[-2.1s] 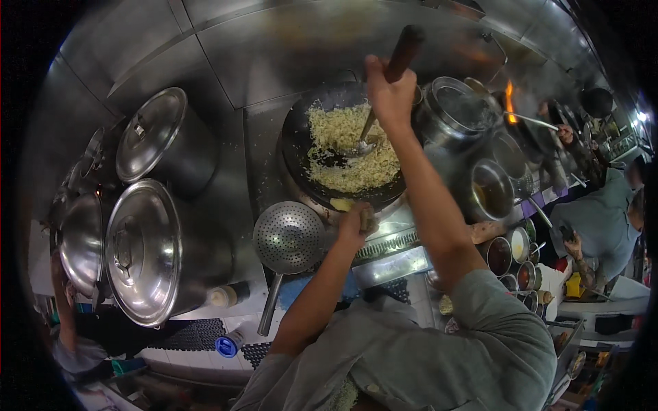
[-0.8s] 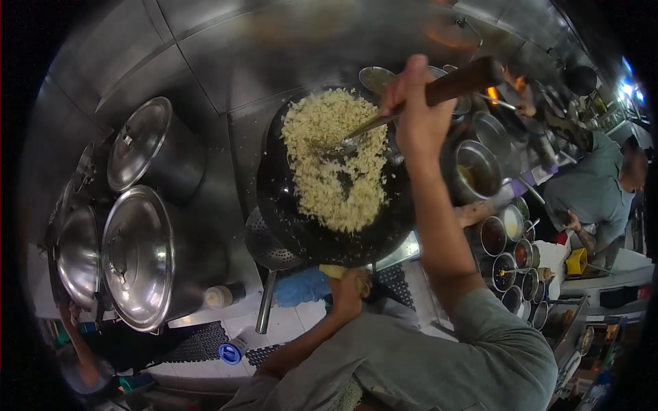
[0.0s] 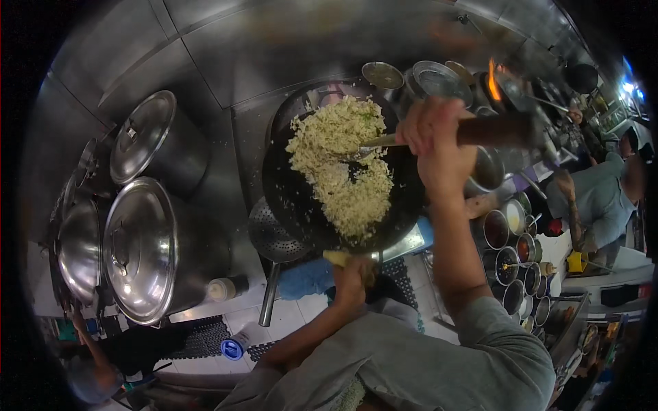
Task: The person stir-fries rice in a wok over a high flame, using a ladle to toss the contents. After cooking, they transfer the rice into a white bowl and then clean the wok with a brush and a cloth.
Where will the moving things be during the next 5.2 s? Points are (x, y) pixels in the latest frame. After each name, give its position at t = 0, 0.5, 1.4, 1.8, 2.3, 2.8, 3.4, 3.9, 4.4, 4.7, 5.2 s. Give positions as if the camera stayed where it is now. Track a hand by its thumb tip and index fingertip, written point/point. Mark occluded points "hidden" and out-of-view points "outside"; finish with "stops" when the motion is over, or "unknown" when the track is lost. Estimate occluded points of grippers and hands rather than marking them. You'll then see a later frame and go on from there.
black wok: (342, 180) (337, 146) (333, 158) (328, 176) (327, 160) (321, 136) (332, 122) (332, 122) (332, 122) (329, 124) (332, 134)
metal ladle with wooden handle: (401, 139) (384, 176) (377, 149) (379, 136) (394, 152) (368, 143) (368, 95) (350, 88) (337, 108) (373, 97) (382, 112)
yellow cloth: (345, 262) (332, 207) (334, 236) (337, 260) (336, 238) (328, 200) (340, 217) (320, 273) (331, 254) (344, 194) (338, 201)
fried rice: (342, 162) (337, 155) (337, 152) (334, 155) (331, 148) (328, 152) (338, 133) (327, 128) (327, 127) (331, 120) (338, 157)
left hand: (358, 242)/(360, 243) (346, 214)/(351, 216) (347, 236)/(351, 234) (350, 245)/(354, 243) (349, 234)/(354, 240) (342, 202)/(346, 208) (344, 206)/(348, 219) (323, 272)/(328, 271) (319, 238)/(341, 249) (339, 180)/(356, 192) (353, 203)/(357, 205)
right hand: (436, 106)/(415, 143) (403, 146)/(386, 170) (388, 128)/(384, 157) (404, 115)/(388, 143) (434, 125)/(411, 158) (392, 90)/(389, 122) (377, 34)/(379, 51) (339, 45)/(345, 67) (317, 66)/(327, 87) (359, 47)/(364, 77) (387, 42)/(392, 81)

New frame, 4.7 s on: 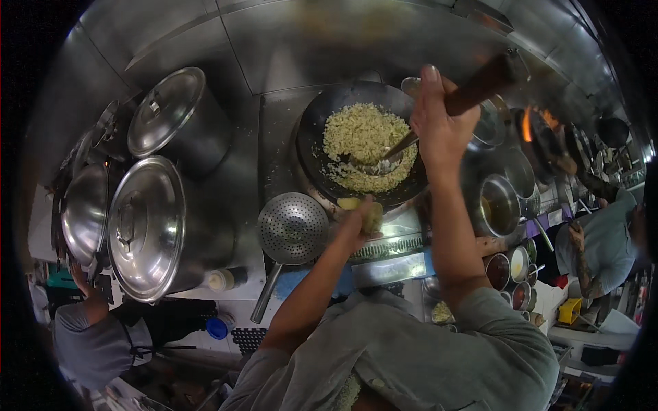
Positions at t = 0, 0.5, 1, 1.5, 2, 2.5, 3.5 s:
black wok: (364, 144) (364, 154) (371, 159) (371, 148) (371, 148) (371, 148) (375, 159)
metal ladle with wooden handle: (416, 134) (424, 161) (414, 172) (438, 108) (405, 114) (427, 119) (415, 163)
yellow cloth: (362, 211) (355, 218) (353, 233) (357, 223) (317, 296) (347, 252) (353, 229)
fried rice: (368, 148) (366, 183) (370, 169) (386, 164) (397, 151) (402, 150) (368, 174)
left hand: (360, 197)/(374, 211) (369, 224)/(372, 226) (364, 231)/(365, 235) (355, 210)/(360, 222) (321, 294)/(324, 291) (329, 231)/(355, 242) (369, 236)/(370, 236)
right hand: (414, 77)/(412, 109) (449, 89)/(441, 129) (433, 123)/(426, 145) (457, 37)/(455, 66) (396, 70)/(400, 96) (423, 78)/(426, 102) (430, 107)/(425, 136)

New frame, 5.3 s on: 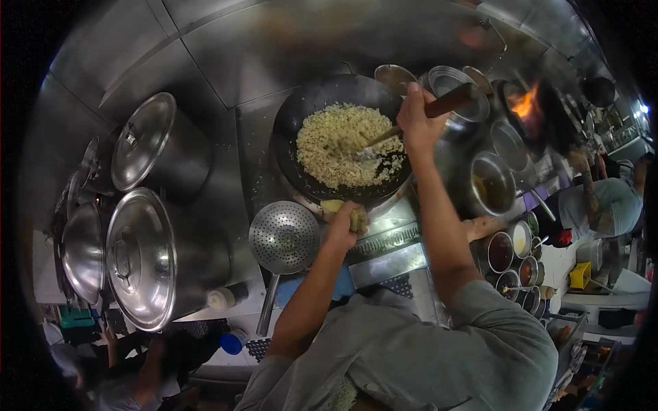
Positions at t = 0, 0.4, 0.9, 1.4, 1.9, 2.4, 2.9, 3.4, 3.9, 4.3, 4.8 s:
black wok: (344, 140) (340, 140) (342, 180) (348, 192) (339, 169) (331, 164) (340, 157) (340, 156) (336, 156) (343, 180) (337, 170)
metal ladle with wooden handle: (399, 128) (391, 123) (396, 121) (416, 148) (393, 171) (370, 153) (354, 141) (349, 137) (344, 133) (376, 134) (375, 175)
yellow cloth: (347, 214) (340, 211) (347, 260) (345, 274) (334, 231) (329, 215) (345, 212) (345, 209) (344, 211) (353, 253) (341, 230)
fried rice: (347, 146) (346, 142) (343, 170) (343, 176) (339, 185) (335, 167) (345, 160) (331, 162) (331, 160) (341, 192) (335, 190)
left hand: (353, 203)/(357, 206) (353, 205)/(356, 209) (358, 244)/(358, 243) (357, 262)/(359, 262) (352, 235)/(354, 237) (347, 204)/(350, 208) (355, 204)/(354, 209) (359, 203)/(359, 207) (357, 202)/(356, 207) (364, 239)/(370, 241) (356, 241)/(359, 243)
right hand: (407, 80)/(406, 101) (401, 83)/(399, 106) (403, 60)/(401, 97) (447, 51)/(434, 107) (428, 98)/(422, 125) unknown

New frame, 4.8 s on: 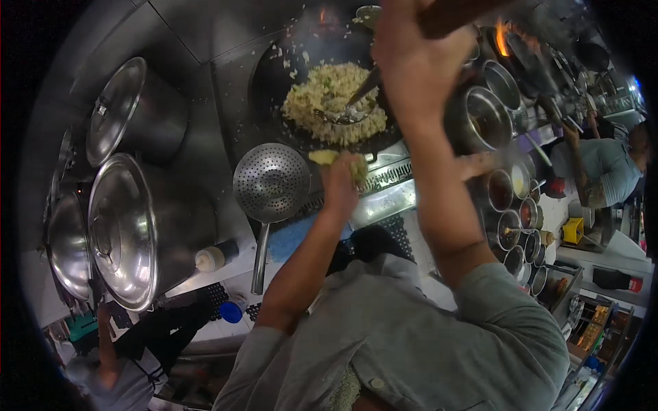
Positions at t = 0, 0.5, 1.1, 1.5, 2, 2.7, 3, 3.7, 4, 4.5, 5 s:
black wok: (331, 95) (339, 103) (332, 119) (329, 101) (344, 84) (337, 93) (344, 71) (344, 71) (341, 72) (340, 81) (344, 104)
metal ladle with wooden handle: (382, 72) (380, 76) (405, 64) (399, 89) (383, 99) (382, 126) (376, 118) (394, 79) (380, 94) (407, 133) (431, 190)
yellow cloth: (337, 162) (337, 192) (335, 205) (331, 181) (337, 162) (330, 185) (335, 175) (339, 165) (338, 146) (339, 157) (349, 192)
fried rice: (333, 103) (335, 96) (324, 103) (324, 100) (336, 96) (340, 79) (343, 82) (347, 86) (344, 87) (337, 98) (340, 110)
left hand: (355, 174)/(357, 175) (354, 185)/(356, 186) (348, 198)/(350, 194) (343, 185)/(347, 188) (348, 172)/(349, 178) (344, 181)/(343, 175) (340, 160)/(348, 170) (319, 149)/(348, 155) (344, 132)/(348, 136) (356, 162)/(357, 162) (360, 175)/(364, 178)
right hand: outside/(406, 24) (397, 20)/(393, 55) outside/(455, 23) (440, 11)/(427, 63) (394, 51)/(389, 81) (398, 158)/(403, 145) (390, 118)/(372, 113) (410, 118)/(406, 86) (400, 119)/(389, 96) (422, 145)/(412, 126) (447, 200)/(436, 179)

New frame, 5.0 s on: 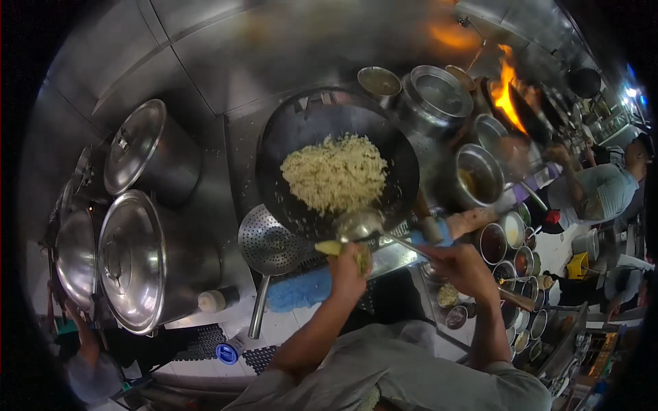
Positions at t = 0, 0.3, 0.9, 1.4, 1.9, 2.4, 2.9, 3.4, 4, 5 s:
black wok: (338, 170) (335, 155) (333, 154) (333, 143) stops
metal ladle with wooden handle: (416, 250) (374, 182) (386, 204) (382, 194) (395, 90) (414, 107) (417, 107) (468, 121) (410, 63) (392, 143)
yellow cloth: (341, 252) (338, 244) (332, 231) (331, 210) (356, 281) (316, 270) (357, 270) (391, 271) (333, 273) (337, 204)
fried rice: (335, 174) (331, 135) (332, 163) (328, 155) stops
left hand: (352, 236)/(356, 239) (347, 238)/(350, 238) (343, 228)/(346, 230) (336, 199)/(343, 213) (362, 278)/(361, 276) (321, 265)/(317, 262) (365, 266)/(359, 262) (393, 276)/(385, 266) (324, 258)/(342, 261) (341, 191)/(343, 193)
right hand: (431, 258)/(420, 239) (388, 201)/(382, 182) (402, 219)/(392, 202) (393, 217)/(394, 197) (398, 127)/(403, 97) (418, 113)/(418, 99) (426, 133)/(427, 114) (463, 141)/(466, 133) (416, 77)/(414, 76) (404, 173)/(403, 149)

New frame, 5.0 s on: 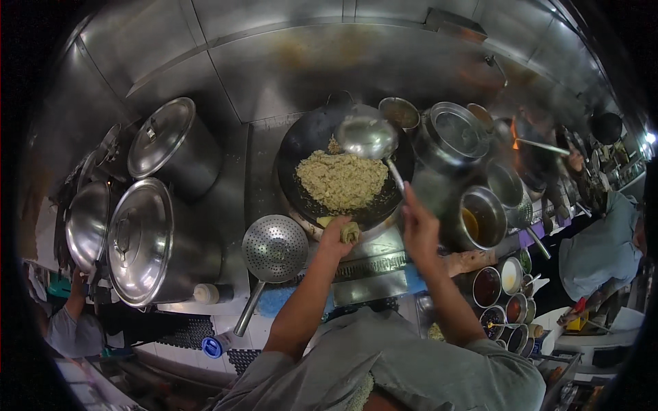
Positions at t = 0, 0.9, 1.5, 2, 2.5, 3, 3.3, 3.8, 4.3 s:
black wok: (347, 166) (352, 180) (348, 194) (353, 178) (360, 221) (352, 222) (355, 223) (417, 298) outside
metal ladle with wooden handle: (397, 179) (391, 214) (383, 208) (473, 193) (405, 250) (399, 266) (399, 275) (402, 380) outside
yellow cloth: (341, 228) (342, 253) (340, 276) (331, 264) (334, 300) (333, 306) (327, 302) (319, 331) (371, 404)
fried rice: (341, 180) (349, 170) (342, 155) (347, 191) (363, 235) (360, 235) (358, 238) (403, 313) outside
left hand: (346, 216)/(348, 219) (351, 256)/(354, 251) (353, 274)/(354, 270) (342, 261)/(341, 258) (346, 297)/(345, 295) (343, 305)/(348, 302) (337, 304)/(341, 298) (324, 341)/(330, 343) (365, 409)/outside
right hand: (404, 209)/(406, 186) (404, 231)/(399, 214) (390, 223)/(389, 208) (481, 212)/(474, 192) (405, 244)/(400, 250) (406, 266)/(398, 268) (405, 282)/(396, 280) (401, 386)/(395, 372) outside

